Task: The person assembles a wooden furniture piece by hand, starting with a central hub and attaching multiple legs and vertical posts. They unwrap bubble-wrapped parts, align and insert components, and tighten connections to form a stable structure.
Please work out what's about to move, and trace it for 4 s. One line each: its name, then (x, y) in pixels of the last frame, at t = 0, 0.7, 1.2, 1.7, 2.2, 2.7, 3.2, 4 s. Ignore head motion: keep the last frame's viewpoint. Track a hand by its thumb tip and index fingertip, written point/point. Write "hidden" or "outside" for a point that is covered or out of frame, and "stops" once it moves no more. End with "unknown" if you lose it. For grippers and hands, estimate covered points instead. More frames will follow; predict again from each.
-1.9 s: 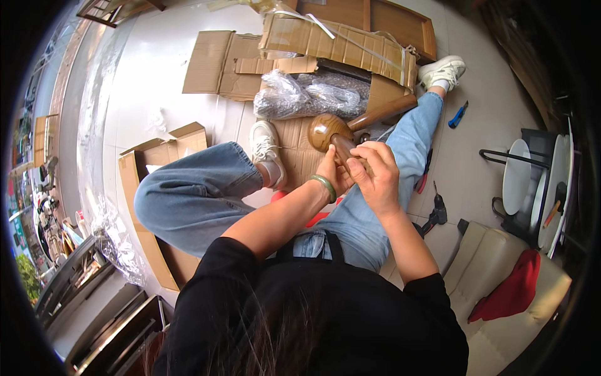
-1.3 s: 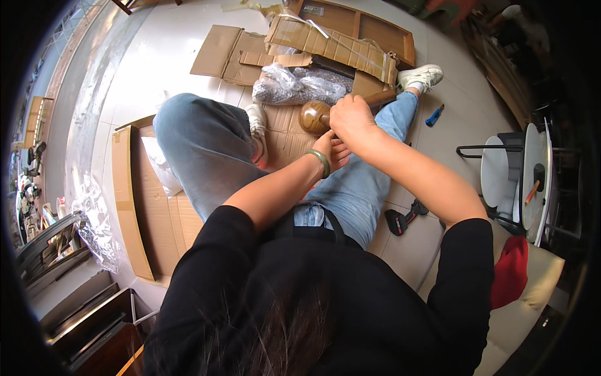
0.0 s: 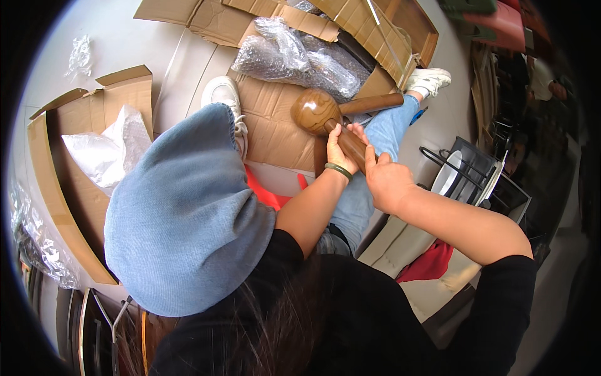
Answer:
tapered wooden leg: (355, 148) (353, 147) (367, 162) (365, 165) (351, 161) (347, 155) stops
left hand: (338, 124)/(348, 127) (339, 123)/(347, 129) (346, 122)/(351, 132) (345, 120)/(348, 129) (329, 119)/(344, 131) (330, 127)/(340, 139) (328, 120)/(339, 134) (331, 131)/(344, 144)
right hand: (381, 193)/(378, 156) (376, 193)/(378, 159) (370, 188)/(366, 169) (367, 152)/(354, 162) (376, 202)/(371, 186) (350, 203)/(356, 196) (358, 187)/(375, 178) (355, 205)/(355, 199)

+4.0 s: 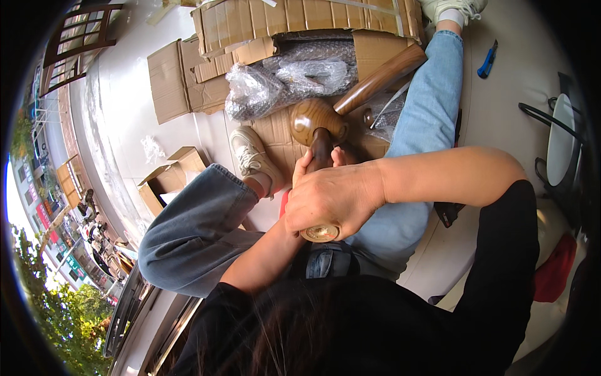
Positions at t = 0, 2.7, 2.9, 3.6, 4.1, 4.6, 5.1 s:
round wooden hub with legs: (316, 122) (99, 170) (115, 196) (175, 180) (160, 172) (167, 181) (157, 180)
tapered wooden leg: (321, 169) hidden hidden (207, 218) (195, 202) (206, 204) (201, 202)
left hand: (305, 147)/(335, 153) (144, 143)/(127, 133) (166, 163)/(154, 157) (214, 167)/(202, 164) (203, 167)/(196, 158) (214, 170)/(199, 160) (198, 176)/(186, 171)
right hand: (324, 233)/(305, 229) (52, 200)/(66, 151) (97, 203)/(104, 167) (331, 156)/(331, 146) (341, 169)/(341, 162) (354, 172)/(355, 164) (434, 206)/(441, 202)

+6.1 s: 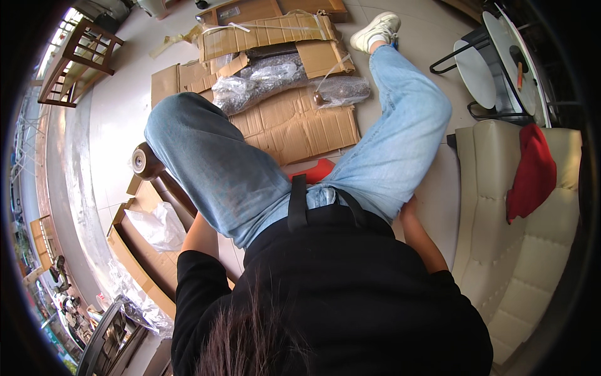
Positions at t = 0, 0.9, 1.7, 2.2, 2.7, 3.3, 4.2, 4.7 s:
thick wooden post: hidden hidden hidden (278, 35) (277, 48) (277, 43) (313, 49) (313, 53)
bubble wrap sleeve: hidden hidden hidden (278, 35) (278, 48) (278, 44) (317, 51) (315, 55)
taped cardboard box with flaps: (272, 45) (272, 45) (265, 47) (251, 29) (254, 39) (260, 32) stops
left hand: (205, 146)/(203, 146) (96, 101)/(98, 86) (158, 99)/(156, 96) (153, 80)/(148, 89) (162, 75)/(153, 85) (152, 65)/(149, 77) (165, 49)/(164, 55) (183, 54)/(181, 56)
right hand: (395, 194)/(392, 194) (313, 87)/(312, 82) (310, 62)/(309, 55) (285, 14)/outside (266, 52)/(264, 44) (256, 39)/(267, 43) (319, 66)/(325, 49) (320, 70)/(330, 63)

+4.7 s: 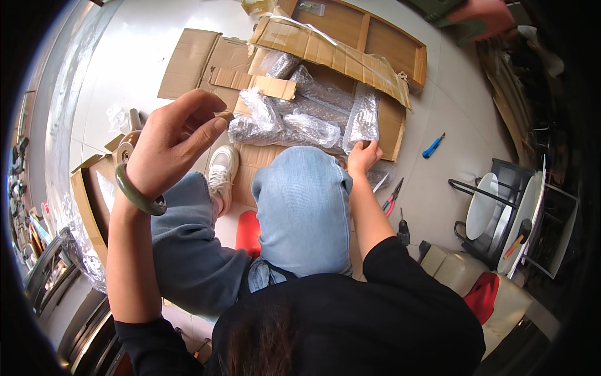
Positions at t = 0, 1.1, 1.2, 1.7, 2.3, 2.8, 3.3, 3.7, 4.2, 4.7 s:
thick wooden post: (363, 120) (361, 145) (348, 151) (387, 190) (131, 205) (97, 168) (90, 177) (76, 210) (75, 205) (72, 199)
bubble wrap sleeve: (363, 117) (354, 112) (332, 105) (296, 85) (209, 182) stops
left hand: (227, 122)/(222, 111) (305, 84)/(276, 72) (309, 67)/(284, 67) (286, 41)/(274, 45) (103, 157)/(132, 109) (115, 158)/(130, 119) (117, 160)/(125, 119) (118, 178)/(106, 141) (117, 171)/(114, 136) (115, 168)/(115, 134)
right hand: (358, 142)/(371, 139) (384, 229)/(363, 189) (386, 243)/(363, 189) (397, 279)/(388, 222) (270, 243)/(216, 119) (98, 126)/(74, 111) (61, 140)/(53, 133) (38, 189)/(52, 217) (43, 205)/(34, 181) (47, 193)/(41, 187)

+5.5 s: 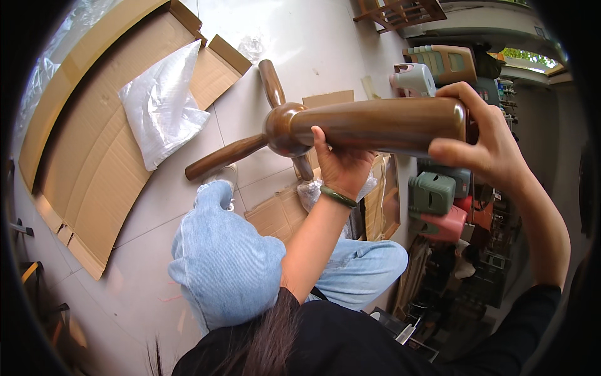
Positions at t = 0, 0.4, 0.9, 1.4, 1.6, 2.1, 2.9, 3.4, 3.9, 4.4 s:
thick wooden post: (383, 125) (383, 125) (380, 127) (383, 126) (383, 126) (382, 126) (380, 129) (378, 121) (365, 120) (379, 129)
left hand: (308, 127)/(340, 113) (312, 127)/(344, 112) (316, 127)/(348, 111) (316, 127)/(348, 112) (314, 128)/(348, 111) (319, 128)/(352, 111) (423, 144)/(422, 96) (406, 125)/(422, 71) (383, 115)/(414, 103) (374, 92)/(410, 108)
right hand: (438, 152)/(438, 108) (440, 160)/(434, 111) (445, 156)/(434, 105) (427, 154)/(437, 105) (436, 143)/(439, 101) (437, 151)/(427, 108) (451, 96)/(442, 105) (361, 145)/(379, 88) (336, 136)/(349, 84) (362, 140)/(381, 91)

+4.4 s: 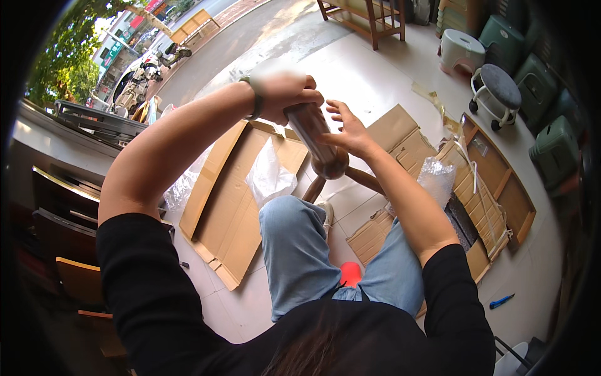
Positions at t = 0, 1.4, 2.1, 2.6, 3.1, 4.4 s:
left hand: (282, 119)/(317, 101) (338, 129)/(313, 102) (329, 136)/(318, 104) (330, 132)/(317, 100) (334, 125)/(307, 97) (334, 120)/(307, 96)
right hand: (316, 140)/(328, 102) (292, 116)/(315, 92) (303, 125)/(302, 98) (297, 118)/(313, 89) (307, 121)/(317, 90) (297, 109)/(313, 86)

